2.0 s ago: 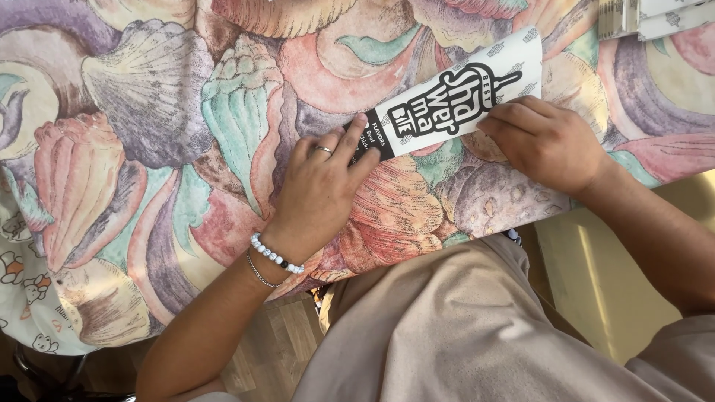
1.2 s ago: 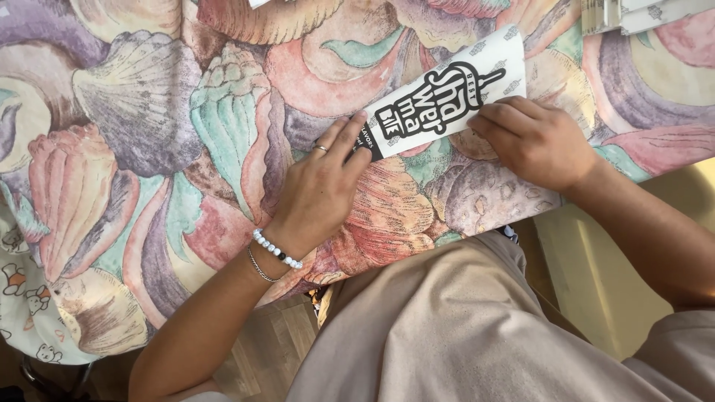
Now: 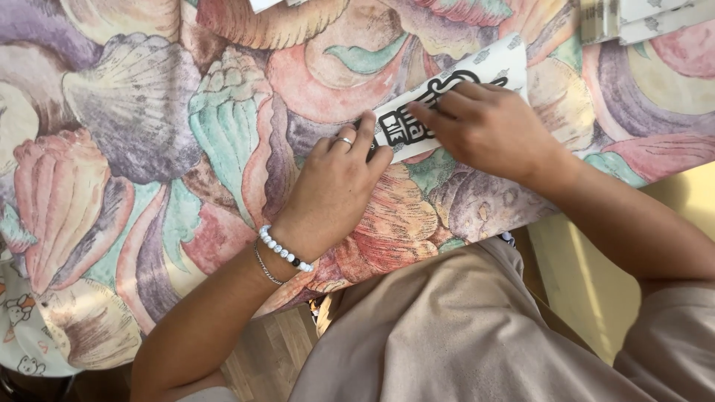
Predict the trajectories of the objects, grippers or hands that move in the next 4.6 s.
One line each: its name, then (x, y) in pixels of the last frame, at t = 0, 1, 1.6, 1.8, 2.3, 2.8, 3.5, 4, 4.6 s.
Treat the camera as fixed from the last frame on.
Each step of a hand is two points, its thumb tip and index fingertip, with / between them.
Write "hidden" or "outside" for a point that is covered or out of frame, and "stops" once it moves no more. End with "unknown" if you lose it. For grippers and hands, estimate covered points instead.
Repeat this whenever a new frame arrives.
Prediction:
left hand: (363, 168)/(374, 160) (373, 175)/(404, 146) (364, 171)/(397, 148) (364, 168)/(393, 154) (371, 165)/(388, 155) (378, 169)/(389, 140) (377, 175)/(401, 145) (331, 182)/(353, 137) (378, 155)/(360, 131)
right hand: (422, 119)/(427, 118) (460, 118)/(456, 113) (491, 122)/(490, 123) (499, 121)/(490, 123) (489, 125)/(491, 122) (441, 107)/(431, 107) (516, 90)/(503, 102) (487, 128)/(475, 136) (501, 56)/(457, 63)

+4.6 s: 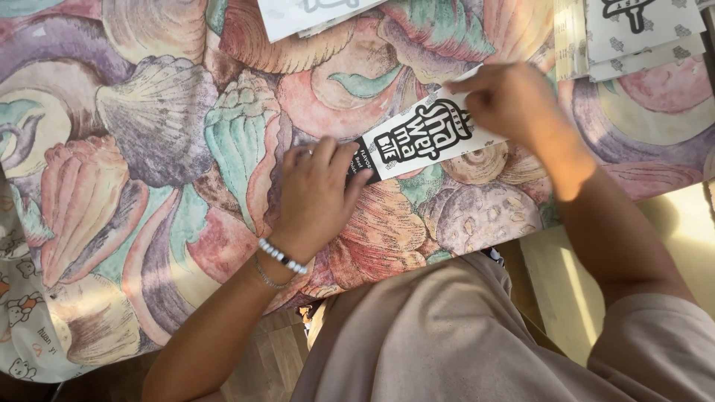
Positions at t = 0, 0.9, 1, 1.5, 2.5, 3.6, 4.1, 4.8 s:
folded black-and-white shawarma wrapper: (419, 134) (571, 18) outside stops
left hand: (372, 169)/(357, 148) (320, 43)/outside (301, 31)/(291, 1) outside (308, 23)/(305, 12) (305, 8)/outside outside (246, 4)/outside

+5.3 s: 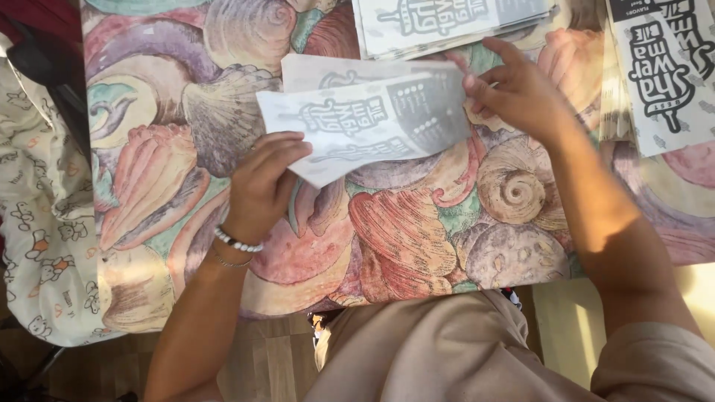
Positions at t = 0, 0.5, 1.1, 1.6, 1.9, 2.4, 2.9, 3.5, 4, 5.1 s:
printed shawarma wrapper paper: (374, 117) (396, 152) (439, 108) (443, 62) (443, 96) (424, 90) (419, 90) (422, 89) (418, 80) (419, 81)
left hand: (296, 157)/(309, 146) (349, 204)/(351, 207) (346, 117)/(312, 66) (342, 102)/(322, 78) (333, 124)/(343, 100) (344, 109)/(327, 85) (344, 110)/(338, 92) (347, 110)/(333, 96) (335, 104)/(330, 100) (336, 105)/(331, 92)
right hand: (466, 79)/(485, 41) (482, 106)/(482, 55) (513, 94)/(530, 39) (538, 90)/(574, 2) (509, 82)/(541, 20) (504, 90)/(551, 11) (499, 86)/(542, 16) (496, 84)/(538, 19) (490, 87)/(534, 24) (481, 93)/(515, 29)

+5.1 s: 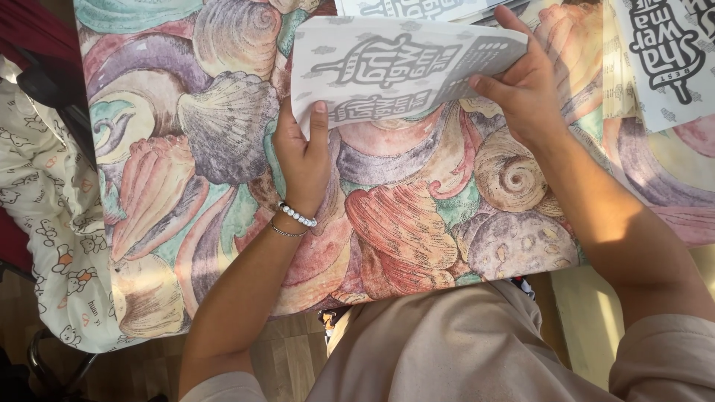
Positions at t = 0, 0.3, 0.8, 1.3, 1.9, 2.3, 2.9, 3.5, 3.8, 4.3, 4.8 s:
printed shawarma wrapper paper: (402, 74) (399, 71) (393, 72) (385, 73) (409, 181) stops
left hand: (319, 105)/(315, 93) (316, 104)/(312, 90) (318, 103)/(313, 88) (324, 108)/(324, 103) (338, 128)/(341, 114) (343, 128)/(346, 126) (335, 133)/(344, 129) (344, 135)/(346, 136) (347, 137)/(348, 135) (326, 142)/(328, 141) (349, 149)/(359, 130)
right hand: (469, 81)/(499, 11) (465, 78)/(497, 15) (480, 60)/(508, 16) (420, 16)/(421, 26) (392, 118)/(392, 117) (388, 122)/(391, 121) (408, 121)/(380, 120) (407, 128)/(379, 128) (401, 129)/(360, 128) (401, 125)/(357, 127) (394, 129)/(369, 129)

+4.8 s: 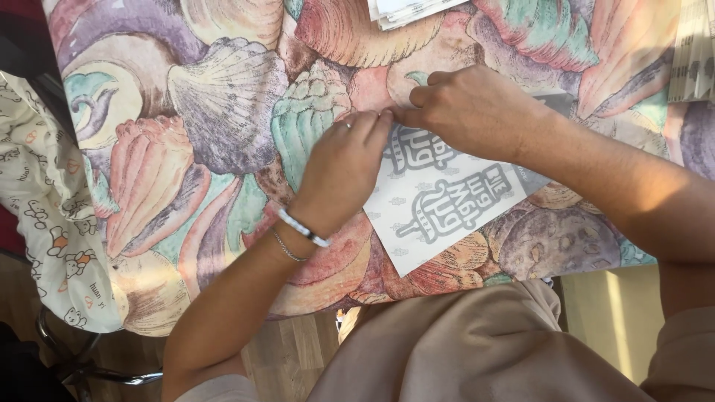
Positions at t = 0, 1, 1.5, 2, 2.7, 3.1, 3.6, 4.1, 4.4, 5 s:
left hand: (377, 137)/(389, 114) (388, 151)/(404, 107) (382, 140)/(419, 110) (388, 144)/(427, 107) (434, 141)/(448, 101) (439, 145)/(446, 105) (447, 138)/(473, 102) (444, 133)/(469, 95) (419, 150)/(412, 114) (408, 154)/(396, 114)
right hand: (429, 113)/(398, 111) (531, 87)/(481, 99) (525, 106)/(456, 106) (537, 112)/(489, 105) (523, 107)/(469, 105) (555, 106)/(516, 96) (545, 107)/(523, 103) (559, 93)/(531, 89) (533, 112)/(499, 106) (465, 115)/(463, 120)

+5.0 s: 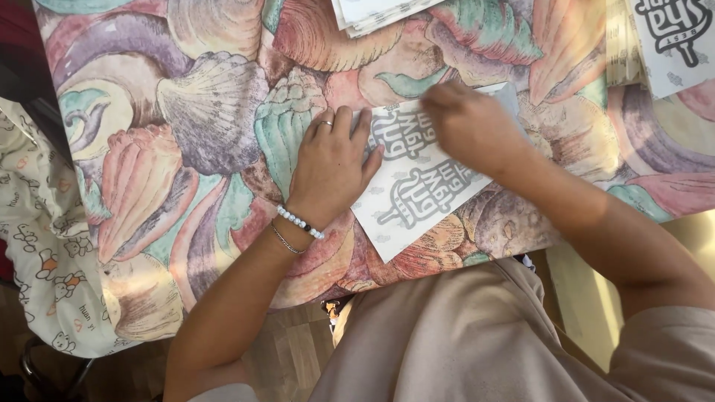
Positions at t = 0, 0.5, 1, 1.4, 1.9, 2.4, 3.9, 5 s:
printed shawarma wrapper paper: (419, 165) (425, 169) (425, 164) (434, 157) (440, 96) (500, 142) (461, 138) (455, 138)
left hand: (383, 147)/(368, 112) (380, 145)/(368, 115) (394, 120)/(381, 108) (423, 123)/(425, 101) (374, 119)/(372, 107) (365, 139)/(362, 75) (381, 192)/(388, 180) (373, 190)/(382, 181)
right hand: (430, 109)/(430, 115) (418, 115)/(417, 117) (509, 99)/(506, 101) (528, 86)/(523, 65) (489, 106)/(477, 80) (494, 87)/(497, 69) (428, 204)/(418, 197) (436, 181)/(430, 176)

